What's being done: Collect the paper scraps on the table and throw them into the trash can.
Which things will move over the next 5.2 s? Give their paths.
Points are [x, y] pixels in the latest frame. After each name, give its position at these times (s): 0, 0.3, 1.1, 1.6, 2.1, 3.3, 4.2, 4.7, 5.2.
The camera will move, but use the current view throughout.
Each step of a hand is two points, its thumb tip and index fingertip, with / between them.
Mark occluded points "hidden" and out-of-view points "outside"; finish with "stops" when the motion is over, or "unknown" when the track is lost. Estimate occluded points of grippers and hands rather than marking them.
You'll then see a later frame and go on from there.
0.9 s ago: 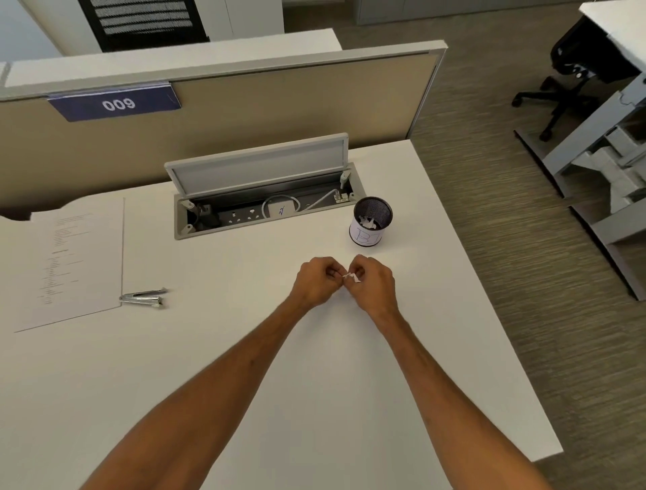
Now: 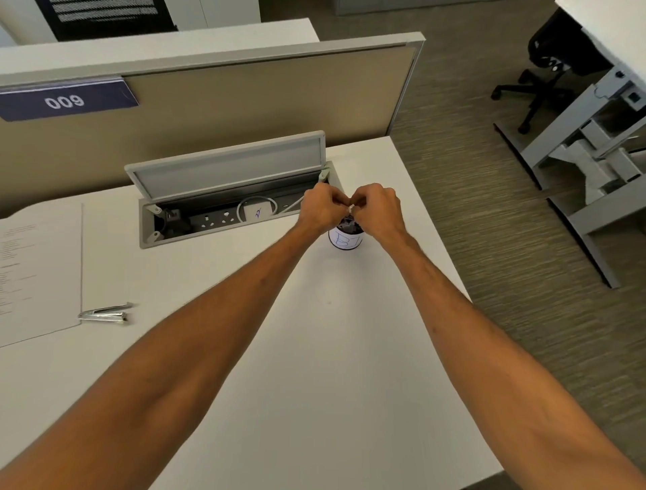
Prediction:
bunch of white paper scraps: [350, 209] [348, 225] hidden hidden hidden hidden hidden hidden hidden
left hand: [346, 209]/[346, 204] [344, 211]/[342, 207] [303, 275]/[309, 273] [296, 297]/[298, 277] [296, 299]/[297, 276] [307, 270]/[320, 260] [291, 295]/[305, 270] [298, 307]/[300, 281] [299, 308]/[300, 281]
right hand: [355, 206]/[355, 201] [364, 210]/[357, 207] [337, 303]/[326, 293] [325, 299]/[319, 292] [325, 304]/[322, 304] [359, 208]/[357, 208] [329, 300]/[325, 301] [329, 302]/[329, 305] [331, 297]/[332, 295]

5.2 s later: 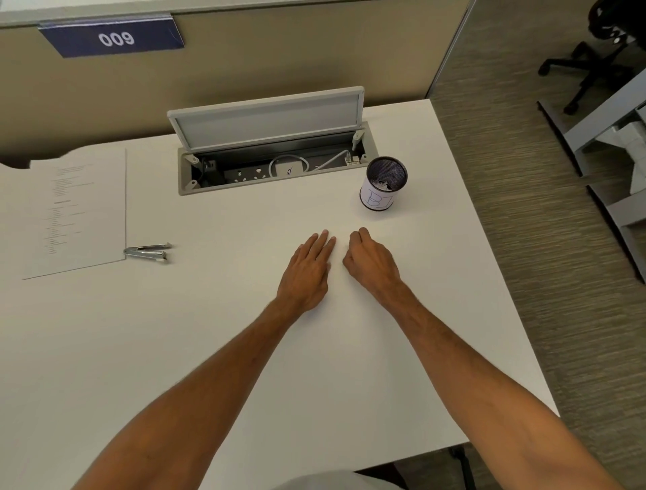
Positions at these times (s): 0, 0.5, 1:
right hand: [358, 254]/[359, 252] [396, 170]/[396, 171] [394, 170]/[395, 168]

